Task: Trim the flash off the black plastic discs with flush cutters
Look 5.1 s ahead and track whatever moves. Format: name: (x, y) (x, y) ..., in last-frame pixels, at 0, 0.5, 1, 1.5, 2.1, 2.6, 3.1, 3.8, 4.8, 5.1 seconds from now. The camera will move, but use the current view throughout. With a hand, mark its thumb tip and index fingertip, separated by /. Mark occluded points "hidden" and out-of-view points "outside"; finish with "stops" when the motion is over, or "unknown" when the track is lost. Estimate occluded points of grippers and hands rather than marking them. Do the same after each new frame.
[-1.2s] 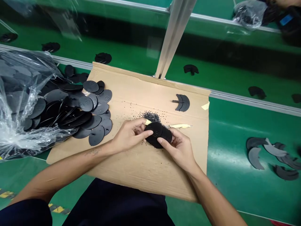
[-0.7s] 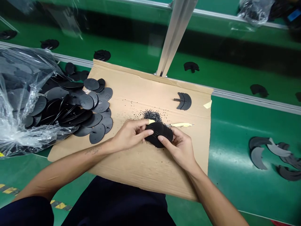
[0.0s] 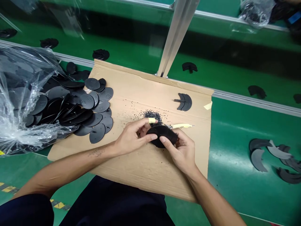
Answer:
black oval plastic disc: (162, 134) (156, 142) (154, 147) (155, 146) (145, 131) (147, 137) (146, 140) (147, 137) (157, 177) (194, 173)
black crescent plastic part with stem: (159, 144) (155, 138) (154, 142) (154, 142) hidden hidden hidden hidden (139, 166) (134, 159)
yellow-handled flush cutters: (179, 126) (179, 126) (179, 126) (179, 126) (175, 127) (170, 138) (170, 140) (174, 136) (180, 131) (180, 131)
left hand: (157, 133)/(157, 123) (157, 141)/(160, 136) (157, 144)/(158, 141) (157, 148)/(161, 141) (154, 133)/(156, 126) (155, 140)/(157, 133) (153, 139)/(158, 135) (155, 138)/(157, 130) (150, 160)/(150, 156) (140, 155)/(138, 146)
right hand: (160, 134)/(164, 136) (158, 141)/(155, 137) (158, 143)/(151, 139) (158, 145)/(152, 140) (175, 134)/(177, 121) (165, 142)/(163, 127) (164, 143)/(166, 131) (168, 137)/(170, 124) (161, 168)/(169, 174) (202, 163)/(196, 168)

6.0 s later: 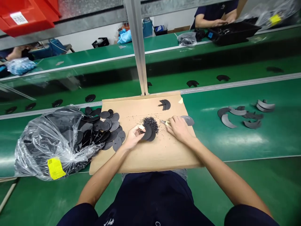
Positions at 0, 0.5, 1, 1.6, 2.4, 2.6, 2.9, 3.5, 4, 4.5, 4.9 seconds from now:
black crescent plastic part with stem: (149, 132) (177, 139) (174, 136) (171, 136) (169, 145) (168, 145) (168, 145) (168, 144) (169, 145) (165, 143) (163, 144)
yellow-handled flush cutters: (167, 124) (181, 120) (182, 151) (201, 145) (185, 136) (182, 138) (179, 137) (177, 136) (179, 140) (185, 142) (181, 141)
left hand: (148, 133)/(143, 131) (171, 139)/(173, 140) (172, 147)/(169, 150) (175, 144)/(170, 139) (167, 143)/(169, 144) (166, 142)/(168, 144) (166, 142)/(168, 144) (166, 142)/(168, 143) (170, 144)/(169, 149) (163, 146)/(164, 147) (162, 149)/(165, 148)
right hand: (167, 125)/(167, 123) (184, 120)/(180, 120) (181, 156)/(172, 146) (198, 147)/(197, 131) (193, 125)/(191, 131) (196, 123)/(188, 133) (193, 125)/(185, 134) (186, 126)/(180, 136) (186, 135)/(180, 143) (196, 135)/(188, 142) (194, 133)/(186, 141)

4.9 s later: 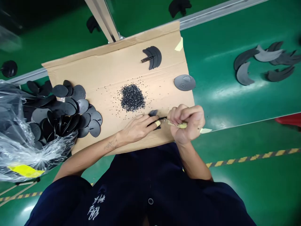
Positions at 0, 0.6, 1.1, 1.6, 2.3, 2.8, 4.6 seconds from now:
black crescent plastic part with stem: (154, 118) (151, 116) (151, 117) (159, 131) (155, 129) (153, 132) (147, 129)
yellow-handled flush cutters: (176, 123) (166, 122) (164, 122) (174, 123) (170, 99) hidden (178, 104)
left hand: (152, 125)/(157, 122) (153, 125)/(158, 124) (154, 126)/(158, 123) (161, 131)/(160, 124) (158, 126)/(156, 123) (156, 126)/(154, 124) (157, 124)/(154, 118)
right hand: (200, 110)/(184, 121) (180, 109)/(169, 119) (173, 112)/(168, 120) (193, 107)/(181, 118) (153, 104)/(162, 89) (157, 103)/(158, 94) (1, 105)/(2, 96)

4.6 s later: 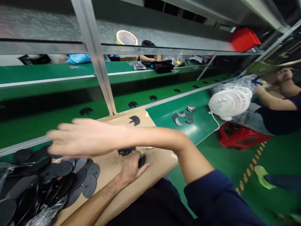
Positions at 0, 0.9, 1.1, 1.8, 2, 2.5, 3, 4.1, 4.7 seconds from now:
black oval plastic disc: (154, 131) (154, 131) (154, 131) (154, 131) (154, 131) (154, 131) (153, 130) (120, 126) (101, 106)
black crescent plastic part with stem: (142, 161) (159, 131) (178, 120) (180, 113) (183, 110) (185, 111) (185, 111) (185, 111) hidden
black crescent plastic part with stem: (86, 111) (86, 111) (86, 111) (86, 111) (81, 108) (76, 111) (133, 121) (134, 117) (114, 113)
left hand: (146, 161)/(142, 158) (136, 152)/(136, 140) (128, 156)/(128, 144) (81, 118)/(81, 117) (84, 111)/(80, 108) (73, 112)/(75, 112) (129, 118)/(130, 119) (123, 125)/(117, 124) (103, 103)/(97, 104)
right hand: (59, 152)/(60, 147) (160, 128)/(159, 127) (177, 118)/(178, 116) (178, 116)/(177, 110) (180, 114)/(180, 108) (160, 131)/(157, 129) (156, 135)/(154, 134) (132, 109)/(132, 108) (120, 101)/(114, 104)

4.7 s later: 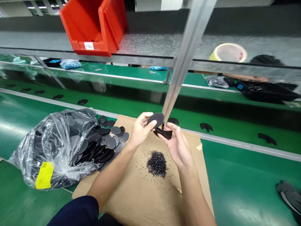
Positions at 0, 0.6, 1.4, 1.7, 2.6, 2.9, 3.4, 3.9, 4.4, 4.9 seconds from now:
black oval plastic disc: (156, 120) (160, 119) (162, 134) (162, 133) (166, 137) (165, 142) (167, 142) (167, 142) (166, 140) (154, 134)
yellow-handled flush cutters: (179, 190) (179, 190) (179, 190) (179, 190) (179, 190) (179, 190) (179, 190) (179, 190) (179, 190) (189, 195)
black crescent plastic part with stem: (164, 132) (167, 136) (164, 139) (163, 139) (165, 132) (165, 137) (166, 137) (165, 137) (167, 135) (157, 129)
left hand: (160, 120)/(154, 117) (157, 118)/(156, 113) (162, 130)/(162, 126) (161, 129)/(161, 127) (168, 137)/(169, 126) (170, 145)/(174, 136) (170, 143)/(174, 135) (170, 144)/(174, 133) (170, 139)/(171, 133) (161, 134)/(159, 131)
right hand: (177, 126)/(169, 125) (165, 129)/(165, 128) (160, 137)/(161, 134) (160, 136)/(163, 135) (166, 138)/(165, 139) (166, 143)/(162, 140) (168, 143)/(164, 140) (168, 143)/(164, 137) (166, 139)/(164, 136) (184, 201)/(188, 180)

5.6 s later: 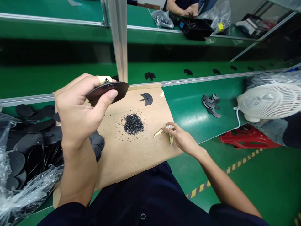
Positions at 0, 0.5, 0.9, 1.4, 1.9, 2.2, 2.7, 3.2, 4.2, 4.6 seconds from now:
black oval plastic disc: (108, 93) (117, 96) (119, 90) (116, 90) (121, 91) (123, 92) (127, 103) (124, 88) (135, 94) (135, 94)
yellow-handled flush cutters: (167, 132) (162, 129) (168, 94) (141, 83) (146, 84) (145, 86) (148, 97) (148, 86) stops
black crescent plastic part with stem: (107, 82) (116, 89) (119, 84) (116, 86) (121, 88) (123, 89) (128, 101) (125, 84) (129, 91) (130, 92)
left hand: (118, 90)/(115, 84) (127, 97)/(127, 87) (127, 89)/(128, 78) (123, 90)/(124, 81) (128, 93)/(127, 84) (129, 93)/(130, 85) (134, 103)/(133, 101) (130, 86)/(123, 82) (131, 94)/(135, 84) (132, 96)/(138, 83)
right hand: (176, 134)/(163, 129) (159, 136)/(164, 123) (167, 100)/(162, 91) (135, 90)/(132, 79) (138, 90)/(137, 80) (138, 91)/(138, 84) (143, 100)/(142, 94) (139, 87)/(140, 86) (145, 82)/(142, 83) (145, 82)/(146, 86)

